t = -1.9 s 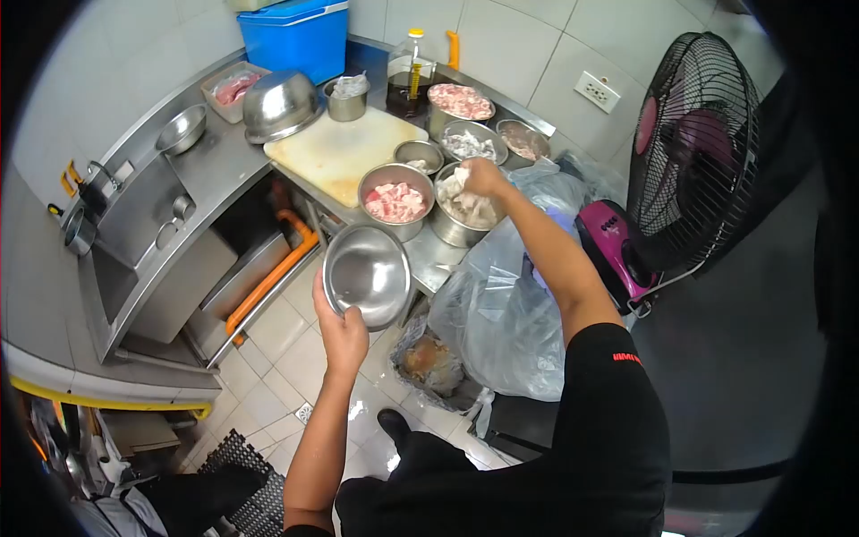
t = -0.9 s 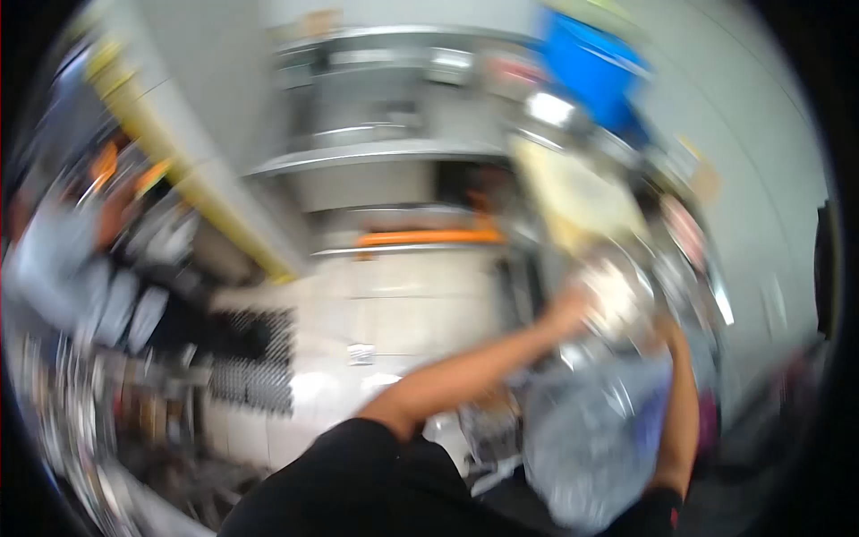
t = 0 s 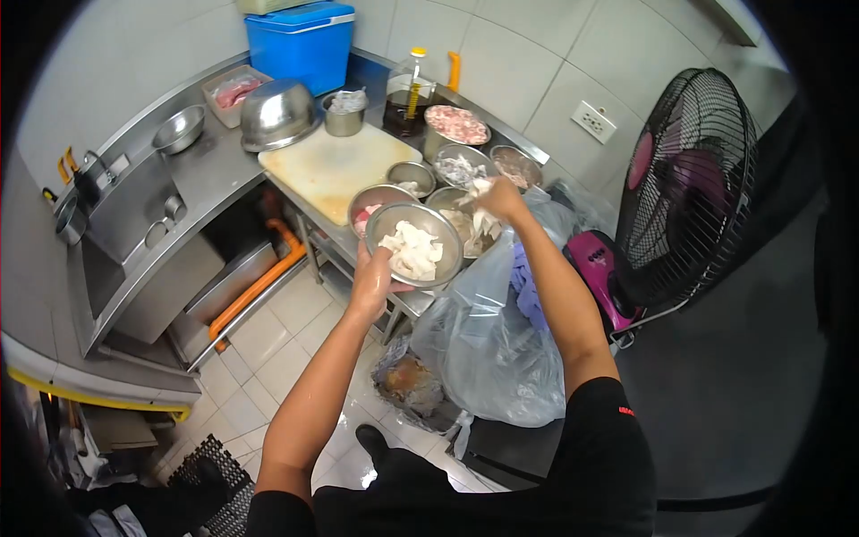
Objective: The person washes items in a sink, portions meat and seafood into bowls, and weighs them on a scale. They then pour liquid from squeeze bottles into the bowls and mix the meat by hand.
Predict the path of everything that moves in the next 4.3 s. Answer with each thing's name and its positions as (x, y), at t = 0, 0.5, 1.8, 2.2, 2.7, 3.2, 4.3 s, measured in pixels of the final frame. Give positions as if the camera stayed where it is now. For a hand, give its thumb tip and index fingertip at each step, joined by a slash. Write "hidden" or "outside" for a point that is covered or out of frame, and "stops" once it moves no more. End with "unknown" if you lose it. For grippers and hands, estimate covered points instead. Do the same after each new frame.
steel bowl for squid: (413, 246) (473, 223) (316, 401) outside hidden hidden hidden
handful of white squid pieces: (412, 251) (472, 228) (319, 401) outside hidden hidden hidden
handful of white squid pieces: (481, 204) (515, 152) hidden hidden hidden hidden hidden
left hand: (390, 249)/(384, 234) (454, 220)/(446, 213) (272, 435)/(272, 414) outside unknown
right hand: (474, 202)/(482, 192) (503, 139)/(504, 136) (359, 280)/(358, 277) (295, 486)/(292, 487) outside unknown

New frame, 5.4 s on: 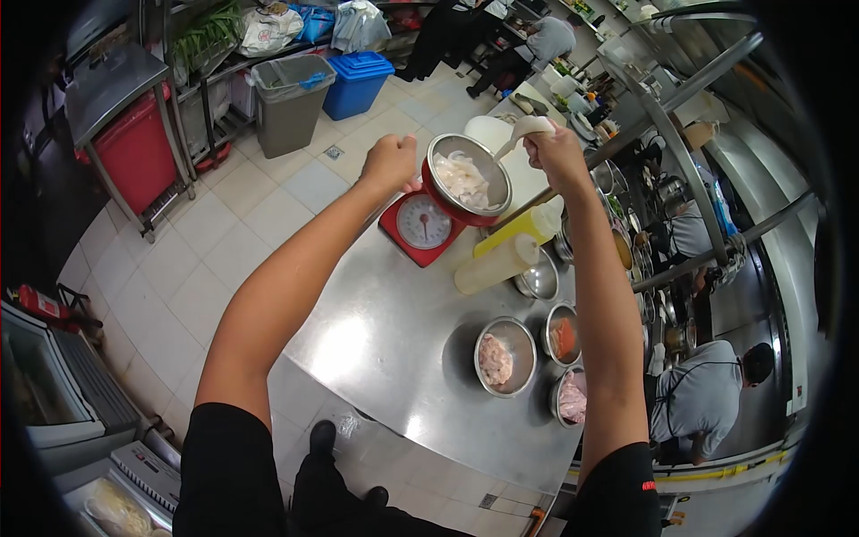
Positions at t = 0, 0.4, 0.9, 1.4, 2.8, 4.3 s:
steel bowl for squid: (468, 176) (473, 178) (562, 441) (575, 532) (496, 424) (496, 424)
handful of white squid pieces: (462, 179) (469, 181) (558, 441) (572, 532) (491, 424) (491, 424)
white squid strip: (528, 129) (642, 184) outside hidden hidden hidden
translucent white squeeze bottle: (497, 264) (497, 264) (497, 264) (497, 264) (497, 264) (454, 346)
left hand: (418, 136)/(412, 158) (448, 163)/(442, 163) unknown
right hand: (526, 128)/(521, 129) (644, 192)/(642, 190) unknown

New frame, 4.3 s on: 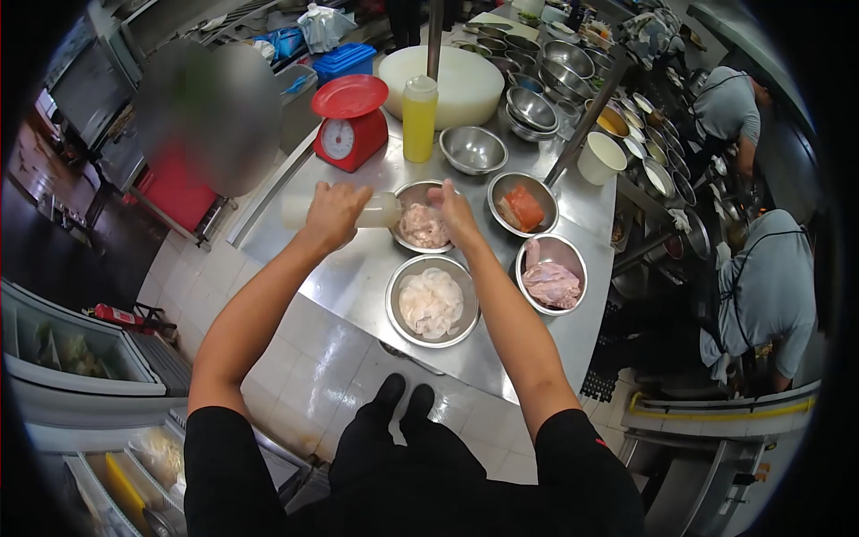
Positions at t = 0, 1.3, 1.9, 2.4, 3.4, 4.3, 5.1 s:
translucent white squeeze bottle: (342, 211) (488, 245) (388, 150) (357, 156) stops
yellow squeeze bottle: (419, 119) (419, 119) (419, 119) (419, 119) (425, 93) (381, 216) (510, 255)
left hand: (349, 222)/(365, 196) (507, 267)/(529, 248) (415, 166)/(386, 134) (378, 161)/(358, 133) (434, 108)/(404, 74) (371, 233)/(382, 192) (506, 272)/(528, 245)
right hand: (446, 179)/(428, 195) (587, 240)/(565, 246) (572, 224)/(557, 232) (541, 207)/(533, 225) (467, 160)/(456, 172) (416, 164)/(406, 183) (583, 241)/(569, 250)

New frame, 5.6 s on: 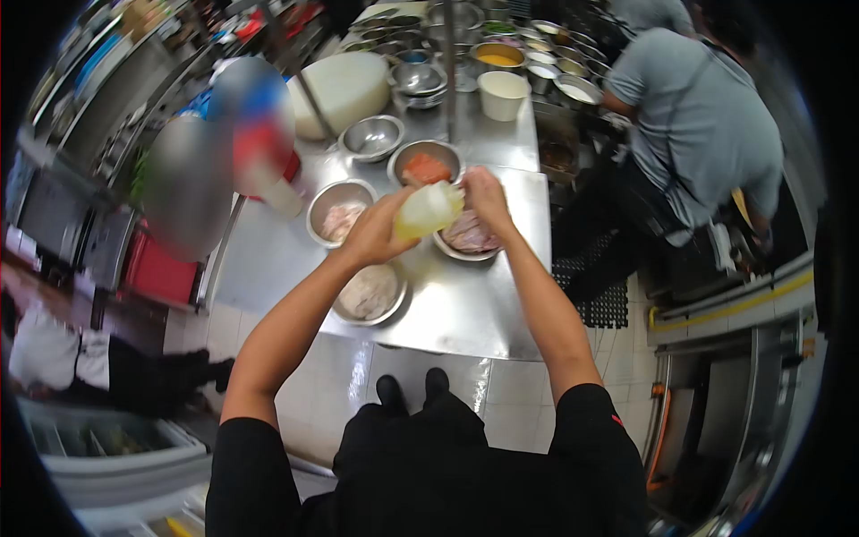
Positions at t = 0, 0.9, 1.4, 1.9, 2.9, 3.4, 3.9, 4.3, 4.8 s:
yellow squeeze bottle: (424, 212) (306, 294) (260, 255) stops
steel bowl of chicken wings: (470, 231) (470, 231) (470, 231) (470, 220) (478, 278) (549, 220) (553, 262) (484, 296) (436, 440)
empty steel bowl: hidden hidden hidden hidden hidden (472, 267) (374, 126) (383, 125) (383, 125)
left hand: (414, 241)/(416, 190) (301, 308)/(306, 276) (275, 255)/(241, 246) (313, 339)/(287, 338) (445, 304)/(454, 302) (443, 288)/(436, 293) (355, 146)/(357, 150) (422, 319)/(404, 301) (438, 467)/(428, 456)
right hand: (469, 171)/(463, 183) (338, 239)/(340, 254) (385, 209)/(381, 224) (501, 226)/(504, 234) (514, 262)/(526, 260) (583, 226)/(576, 229) (585, 265)/(580, 269) (520, 281)/(517, 281) (434, 397)/(441, 399)

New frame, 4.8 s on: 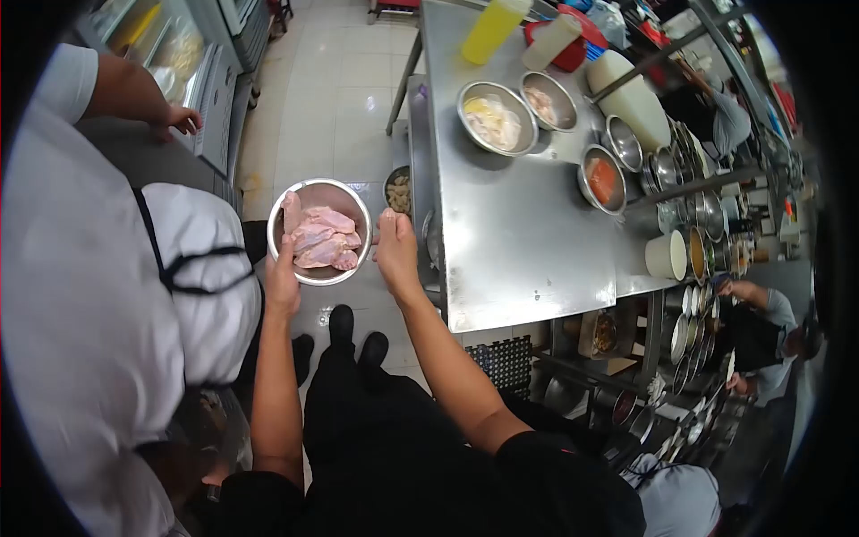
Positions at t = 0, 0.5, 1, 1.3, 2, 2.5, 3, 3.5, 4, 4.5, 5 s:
steel bowl of chicken wings: (319, 232) (334, 279) (321, 211) (346, 205) (386, 222) (340, 145) (281, 90) (306, 21) outside outside outside
left hand: (289, 235)/(298, 224) (308, 279)/(312, 275) (301, 196)/(304, 194) (333, 183)/(338, 183) (371, 199)/(377, 205) (319, 128)/(328, 134) (256, 76)/(268, 81) (283, 12)/(297, 17) outside outside outside
right hand: (389, 209)/(382, 222) (416, 230)/(433, 230) (444, 240)/(452, 248) (443, 224)/(462, 236) (423, 218)/(427, 220) (331, 151)/(341, 119) (269, 76)/(269, 63) (296, 7)/(306, 2) outside outside outside

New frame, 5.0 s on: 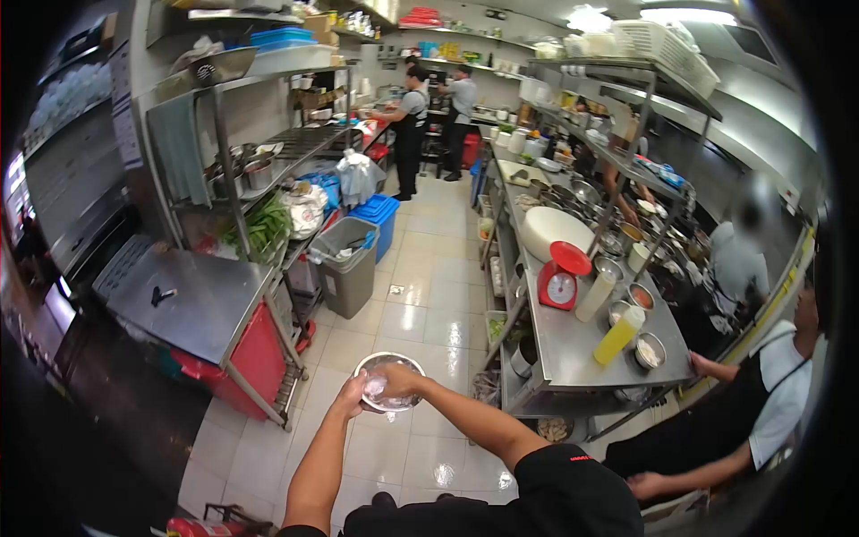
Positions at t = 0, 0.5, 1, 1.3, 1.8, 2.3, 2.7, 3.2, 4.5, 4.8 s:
steel bowl of chicken wings: (388, 383) (382, 379) (326, 356) (299, 359) (318, 375) (355, 404) (415, 441) (498, 496) (587, 474) (596, 454)
left hand: (364, 370)/(380, 378) (356, 368)/(375, 371) (304, 346)/(320, 349) (282, 340)/(297, 346) (297, 359)/(313, 365) (339, 382)/(355, 389) (405, 418)/(416, 428) (498, 471)/(503, 474) (592, 457)/(585, 467) (597, 436)/(594, 443)
right hand: (378, 396)/(370, 375) (368, 393)/(365, 366) (320, 351)/(320, 333) (290, 372)/(282, 338) (301, 369)/(304, 353) (338, 393)/(350, 382) (399, 445)/(421, 430) (499, 495)/(524, 485) (598, 473)/(606, 469) (592, 457)/(598, 448)

